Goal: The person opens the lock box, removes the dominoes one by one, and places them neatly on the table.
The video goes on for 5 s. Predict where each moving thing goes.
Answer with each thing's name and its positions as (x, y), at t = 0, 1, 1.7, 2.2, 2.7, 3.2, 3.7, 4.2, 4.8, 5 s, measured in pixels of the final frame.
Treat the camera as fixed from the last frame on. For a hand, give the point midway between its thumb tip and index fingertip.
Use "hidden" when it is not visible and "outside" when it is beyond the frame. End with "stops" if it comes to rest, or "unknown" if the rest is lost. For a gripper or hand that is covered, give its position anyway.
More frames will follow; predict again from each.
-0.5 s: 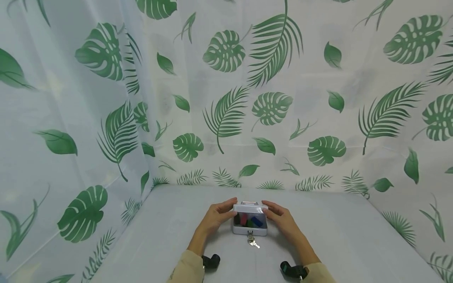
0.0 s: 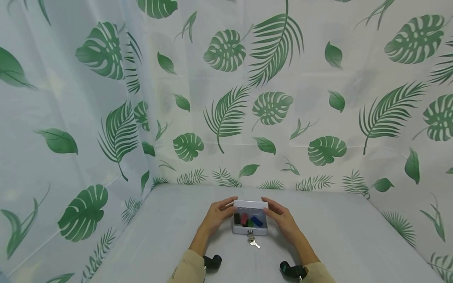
left hand: (244, 202) (244, 193) (242, 190) (243, 189) (242, 188) (242, 187) (241, 187) (239, 187) (236, 189) (235, 192)
right hand: (270, 203) (270, 195) (274, 194) (273, 190) stops

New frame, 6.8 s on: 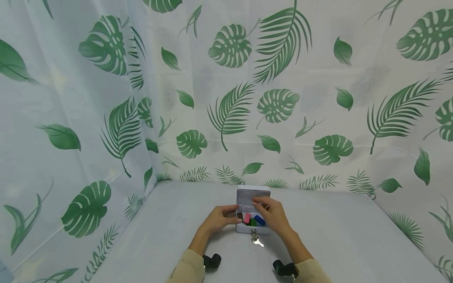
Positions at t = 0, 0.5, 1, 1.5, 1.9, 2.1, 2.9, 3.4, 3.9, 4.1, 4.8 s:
right hand: (260, 201) (258, 205) (256, 210) (255, 212) (254, 214) (254, 215) (252, 219) (253, 221) (253, 218) (254, 215) (257, 213)

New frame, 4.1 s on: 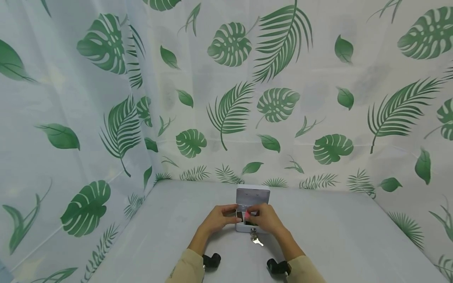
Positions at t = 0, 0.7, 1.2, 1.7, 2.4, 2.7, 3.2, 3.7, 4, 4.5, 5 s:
pink domino: (247, 215) (250, 213) (255, 211) (259, 210) (266, 210) (269, 211) (272, 213) (273, 216) (273, 218) stops
right hand: (253, 215) (256, 212) (262, 211) (265, 210) (272, 210) (275, 211) (278, 213) (279, 215) (279, 217) stops

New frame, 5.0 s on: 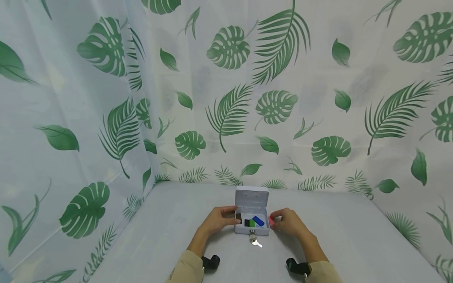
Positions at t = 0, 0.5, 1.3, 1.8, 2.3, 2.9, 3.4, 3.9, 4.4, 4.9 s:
right hand: (278, 221) (279, 215) (271, 209) (264, 211) (261, 216) (258, 220) (258, 221) (256, 221) (252, 220) (252, 221)

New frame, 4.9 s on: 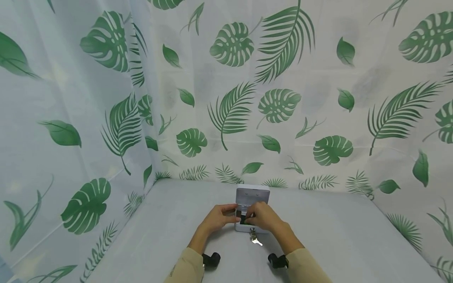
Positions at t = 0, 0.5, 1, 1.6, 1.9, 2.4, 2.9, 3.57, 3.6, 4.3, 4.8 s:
green domino: (249, 218) (249, 217) (249, 217) (250, 217) (249, 217) (250, 214) (252, 212) (256, 211) (256, 211) (263, 209) (268, 209)
right hand: (253, 220) (255, 220) (255, 220) (255, 220) (255, 220) (256, 216) (258, 214) (262, 211) (263, 211) (269, 209) (275, 209)

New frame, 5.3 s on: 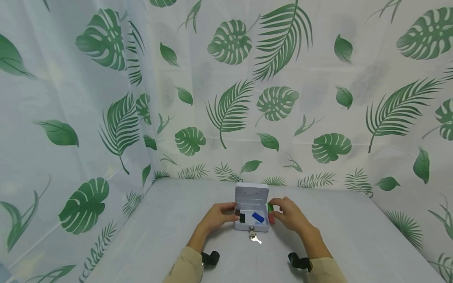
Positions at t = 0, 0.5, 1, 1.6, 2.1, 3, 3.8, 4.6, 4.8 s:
green domino: (270, 208) (275, 210) (277, 214) (277, 216) (277, 217) (277, 218) (277, 221) (277, 221) hidden
right hand: (277, 209) (281, 212) (283, 216) (283, 219) (282, 220) (281, 219) (279, 210) (271, 206) (269, 207)

